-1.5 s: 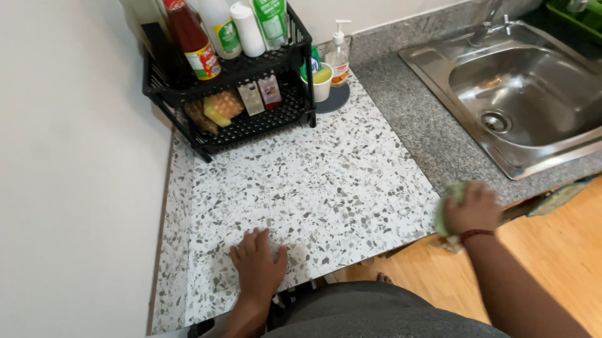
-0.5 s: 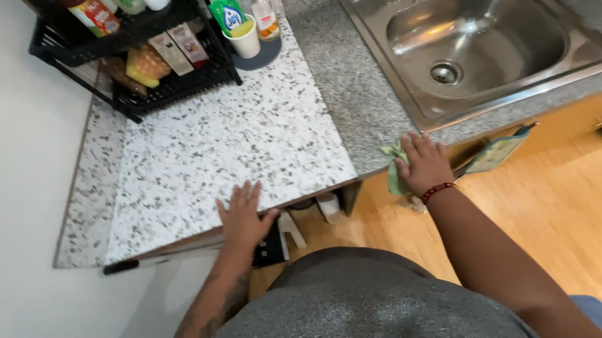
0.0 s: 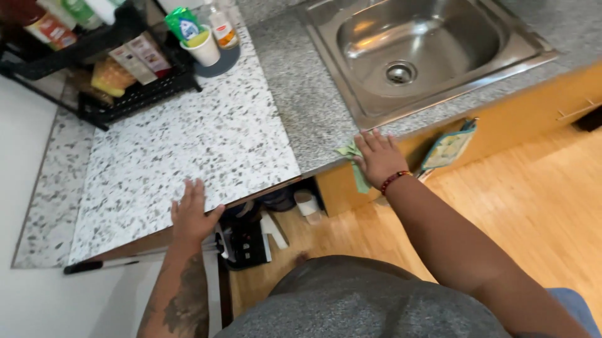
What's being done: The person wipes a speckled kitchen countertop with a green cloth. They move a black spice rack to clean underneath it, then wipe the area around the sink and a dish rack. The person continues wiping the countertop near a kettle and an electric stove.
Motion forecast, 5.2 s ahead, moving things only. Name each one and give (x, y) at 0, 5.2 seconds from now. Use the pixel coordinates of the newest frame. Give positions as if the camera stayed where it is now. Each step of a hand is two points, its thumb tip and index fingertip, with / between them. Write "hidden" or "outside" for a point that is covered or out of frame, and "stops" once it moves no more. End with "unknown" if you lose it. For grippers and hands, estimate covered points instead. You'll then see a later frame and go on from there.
green cloth: (358, 164) outside
right hand: (354, 157)/(357, 137) outside

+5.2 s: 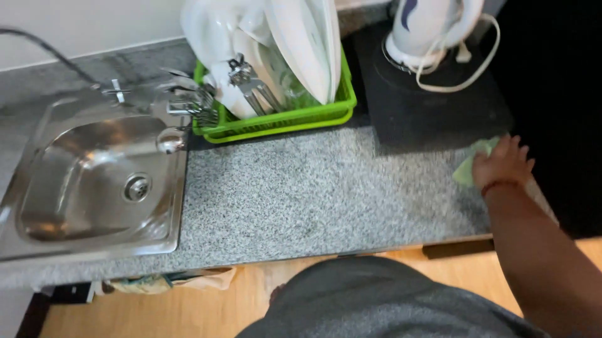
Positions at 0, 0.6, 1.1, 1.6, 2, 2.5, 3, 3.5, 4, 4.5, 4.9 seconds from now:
green cloth: (478, 161) (372, 233) (492, 203) (507, 203) (492, 205) (438, 172) (265, 198) (357, 143) (254, 234) (342, 161) (321, 219)
right hand: (481, 151)/(507, 136) (365, 235)/(354, 207) (499, 189)/(499, 170) (515, 193)/(533, 177) (502, 195)/(538, 187) (427, 160)/(450, 166) (245, 224)/(248, 192) (346, 155)/(348, 138) (260, 264)/(240, 246) (328, 184)/(325, 161) (354, 207)/(349, 181)

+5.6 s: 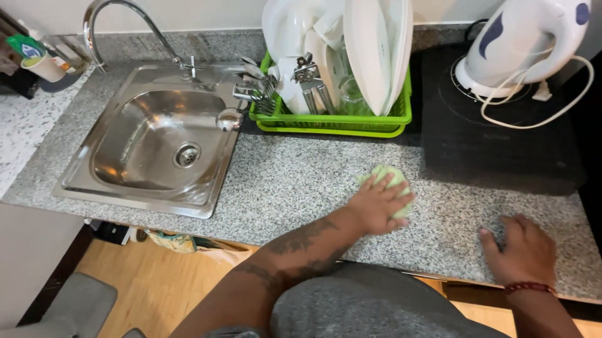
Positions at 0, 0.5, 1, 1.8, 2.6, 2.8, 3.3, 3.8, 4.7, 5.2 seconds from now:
green cloth: (388, 188) (237, 168) (283, 214) (377, 219) (517, 214) (561, 228) (433, 227) (519, 245) (400, 236) (562, 267)
left hand: (411, 220)/(416, 192) (262, 180)/(256, 160) (316, 247)/(312, 213) (333, 204)/(326, 180) (309, 211)/(300, 194) (309, 210)/(302, 196) (310, 207)/(302, 197) (306, 209)/(302, 201) (306, 207)/(302, 204) (307, 211)/(305, 207)
right hand: (483, 231)/(501, 217) (485, 232)/(502, 217) (486, 233)/(502, 216) (402, 220)/(419, 193) (492, 202)/(546, 192) (545, 213)/(599, 219) (393, 240)/(404, 210) (508, 233)/(529, 221) (378, 248)/(375, 225) (556, 242)/(578, 242)

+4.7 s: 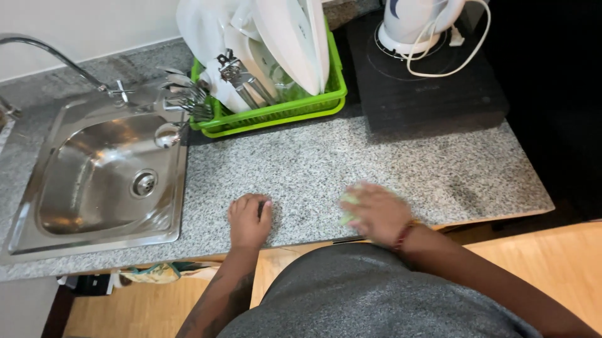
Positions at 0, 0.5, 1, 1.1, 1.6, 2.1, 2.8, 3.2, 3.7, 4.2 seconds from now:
green cloth: (362, 207) (507, 194) (418, 218) (444, 216) (489, 206) (404, 215) (517, 195) (424, 202) (416, 184) (444, 157)
right hand: (344, 224)/(337, 203) (496, 173)/(514, 168) (408, 236)/(405, 215) (432, 226)/(436, 210) (496, 206)/(476, 190) (373, 238)/(378, 209) (527, 187)/(523, 174) (387, 207)/(389, 192) (397, 191)/(411, 160) (419, 152)/(453, 134)

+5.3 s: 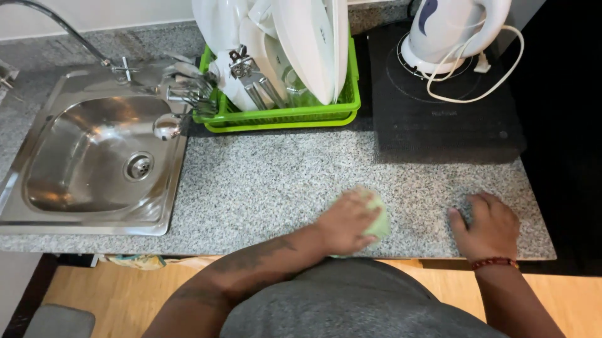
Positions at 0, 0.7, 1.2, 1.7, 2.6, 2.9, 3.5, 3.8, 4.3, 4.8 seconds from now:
green cloth: (371, 216) (217, 173) (230, 233) (305, 182) (220, 239) (321, 217) (292, 166) (210, 194) (328, 213) (336, 162)
left hand: (379, 238)/(382, 209) (224, 175)/(212, 155) (237, 245)/(228, 220) (312, 182)/(307, 160) (222, 249)/(212, 222) (332, 226)/(332, 227) (290, 181)/(295, 156) (216, 195)/(206, 178) (339, 222)/(342, 219) (345, 169)/(340, 148)

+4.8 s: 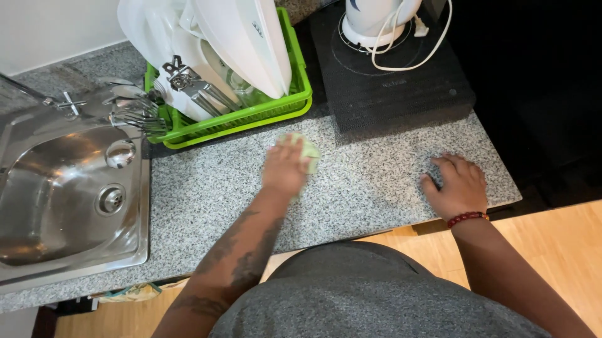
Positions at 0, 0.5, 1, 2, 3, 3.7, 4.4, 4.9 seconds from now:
green cloth: (301, 154) (173, 207) (299, 211) (385, 153) (376, 197) (389, 147) (457, 155) (350, 191)
left hand: (311, 159)/(303, 140) (177, 205)/(163, 193) (315, 206)/(297, 189) (275, 219)/(269, 206) (281, 219)/(274, 205) stops
right hand: (423, 175)/(432, 161) (424, 176)/(432, 158) (405, 181)/(413, 164) (385, 157)/(379, 144) (362, 208)/(360, 201) (361, 152)/(379, 133) (442, 149)/(452, 129) (332, 206)/(335, 176)

